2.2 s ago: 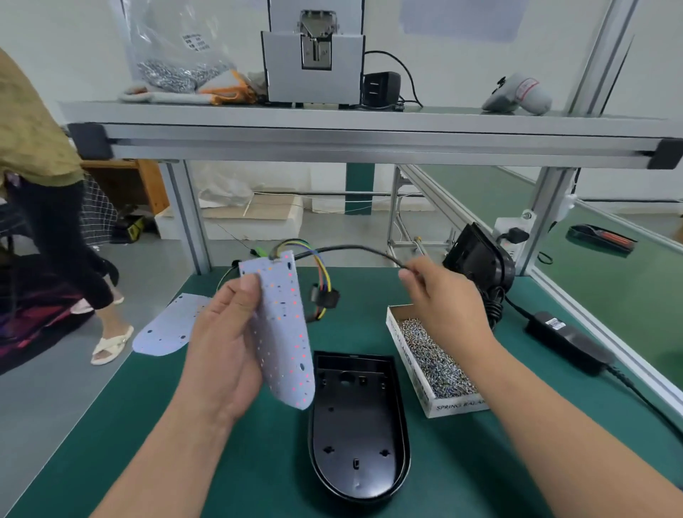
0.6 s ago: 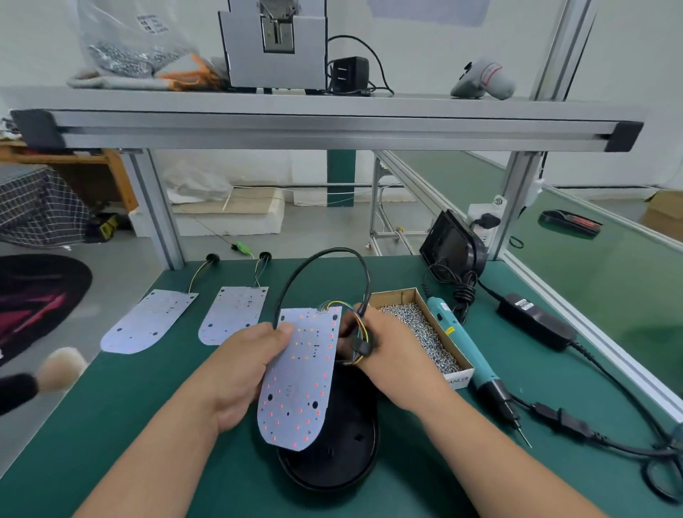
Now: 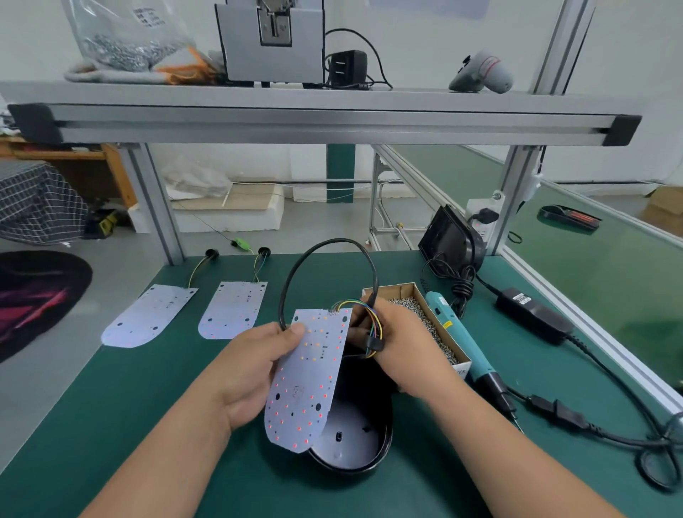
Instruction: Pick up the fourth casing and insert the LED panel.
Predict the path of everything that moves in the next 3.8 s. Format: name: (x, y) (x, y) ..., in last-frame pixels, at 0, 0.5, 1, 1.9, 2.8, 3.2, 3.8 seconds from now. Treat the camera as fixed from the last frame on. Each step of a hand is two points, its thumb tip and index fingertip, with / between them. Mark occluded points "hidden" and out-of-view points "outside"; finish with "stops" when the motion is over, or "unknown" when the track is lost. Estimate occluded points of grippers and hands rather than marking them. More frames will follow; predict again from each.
black plastic casing: (350, 411) (363, 404) (352, 396) (281, 324) (266, 318) (328, 366) (337, 369)
white LED panel with black cable: (306, 378) (317, 376) (320, 381) (253, 326) (233, 319) (292, 358) (303, 365)
left hand: (304, 330)/(314, 342) (316, 323)/(324, 327) (322, 322)/(339, 324) (246, 284)/(277, 288) (241, 284)/(274, 288) (289, 301)/(307, 296) (296, 304)/(318, 315)
right hand: (362, 335)/(353, 332) (350, 331)/(350, 326) (368, 317)/(348, 306) (401, 286)/(404, 294) (442, 288)/(432, 263) (430, 266)/(420, 249) (346, 340)/(339, 337)

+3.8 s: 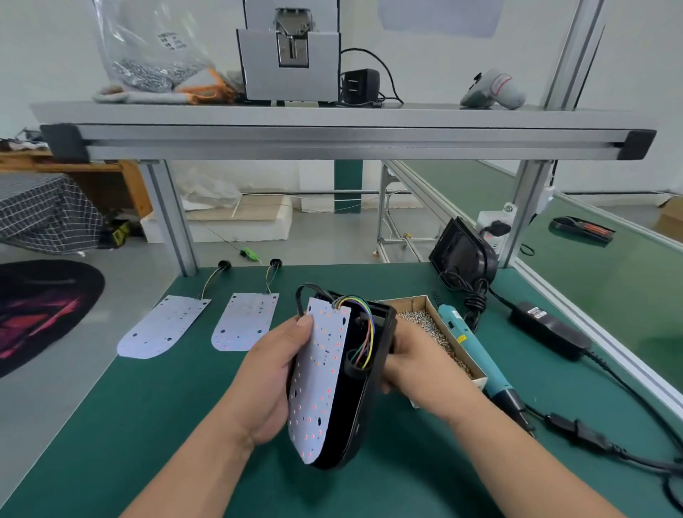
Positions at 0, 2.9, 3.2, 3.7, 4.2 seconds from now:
black plastic casing: (352, 385) (283, 340) (285, 333) (285, 326) (305, 343)
white LED panel with black cable: (317, 379) (260, 409) (305, 399) (321, 406) (348, 385)
left hand: (310, 318)/(332, 328) (262, 327)/(251, 337) (274, 327)/(272, 314) (270, 328)/(267, 311) (294, 316)/(294, 309)
right hand: (360, 354)/(354, 351) (341, 355)/(348, 315) (360, 372)/(354, 354) (317, 335)/(334, 285) (323, 320)/(331, 289)

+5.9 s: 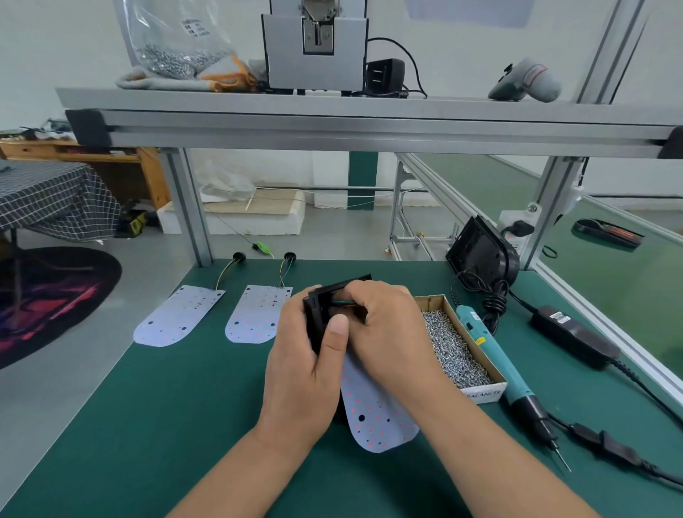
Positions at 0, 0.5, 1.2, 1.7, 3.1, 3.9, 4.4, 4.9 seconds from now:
black plastic casing: (329, 326) (337, 325) (338, 327) (337, 326) (352, 331) (326, 332) (353, 334) (349, 332)
white LED panel with black cable: (372, 395) (377, 395) (377, 397) (377, 398) (389, 387) (356, 373) (345, 406) (338, 372)
left hand: (335, 313)/(327, 290) (349, 314)/(335, 287) (348, 315)/(330, 284) (348, 311)/(340, 287) (363, 341)/(356, 290) (329, 315)/(342, 316) (337, 312)/(366, 330) (348, 327)/(350, 293)
right hand: (338, 311)/(333, 314) (347, 301)/(349, 295) (351, 301)/(345, 306) (351, 308)/(331, 296) (361, 299)/(373, 294) (366, 323)/(349, 311) (361, 322)/(356, 328) (394, 278)/(389, 296)

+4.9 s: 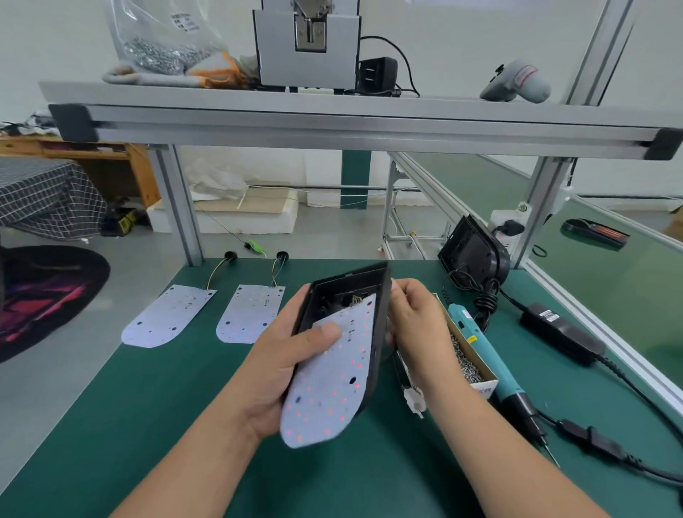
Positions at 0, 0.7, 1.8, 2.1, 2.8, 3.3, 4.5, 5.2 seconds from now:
black plastic casing: (341, 331) (302, 326) (327, 341) (342, 342) (323, 332) (341, 371) (328, 413) (324, 421)
white LED panel with black cable: (331, 372) (318, 363) (328, 341) (339, 344) hidden hidden hidden hidden
left hand: (341, 326)/(343, 292) (290, 309)/(284, 285) (310, 316)/(292, 282) (333, 315)/(337, 294) (310, 307)/(343, 324) (345, 346)/(362, 342) (340, 342)/(360, 331) (336, 350)/(353, 344)
right hand: (387, 277)/(382, 296) (344, 345)/(357, 349) (368, 349)/(370, 345) (400, 297)/(380, 276) (385, 291)/(390, 306) (380, 293)/(390, 316) (361, 321)/(368, 332) (350, 317)/(356, 328)

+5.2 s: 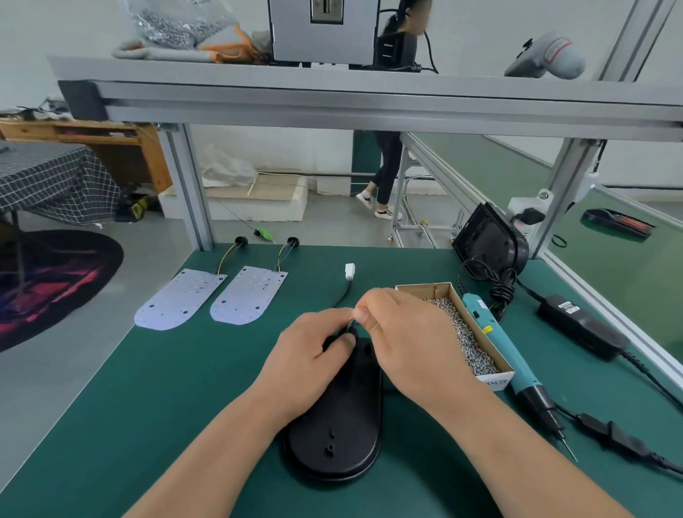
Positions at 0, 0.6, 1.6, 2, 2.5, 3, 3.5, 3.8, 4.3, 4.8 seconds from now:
black plastic casing: (335, 408) (334, 413) (352, 374) (343, 355) (351, 356) (329, 348) stops
left hand: (348, 337)/(365, 331) (354, 337)/(344, 352) (349, 342)/(352, 340) (343, 318)/(340, 307) (348, 305)/(353, 303) (324, 294)/(358, 308) (324, 295)/(359, 309) (326, 296)/(359, 311) (336, 295)/(346, 307) (345, 303)/(347, 301)
right hand: (363, 304)/(368, 316) (377, 319)/(374, 318) (406, 279)/(391, 288) (364, 299)/(368, 281) (385, 301)/(377, 282) (375, 300)/(375, 291) (376, 304)/(371, 300) (369, 314)/(371, 303) (371, 307)/(374, 302) (374, 306)/(376, 306)

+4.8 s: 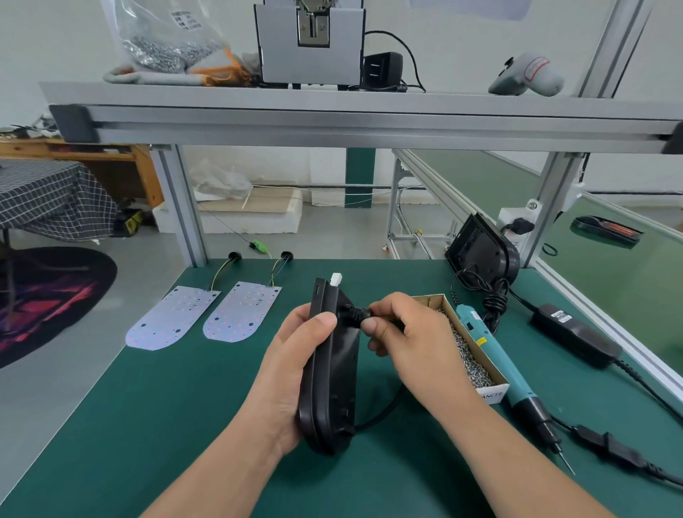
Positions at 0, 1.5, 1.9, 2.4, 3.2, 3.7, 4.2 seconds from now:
black plastic casing: (328, 366) (329, 363) (331, 365) (327, 372) (331, 375) (320, 350) (362, 357)
left hand: (336, 321)/(340, 317) (338, 322)/(344, 312) (338, 327)/(346, 313) (330, 330)/(351, 323) (327, 318)/(350, 330) (310, 299)/(322, 327) (331, 329)/(327, 293)
right hand: (367, 320)/(369, 320) (370, 320)/(369, 318) (371, 318)/(364, 311) (385, 311)/(372, 289) (379, 320)/(365, 299) (379, 290)/(391, 306) (384, 322)/(370, 326)

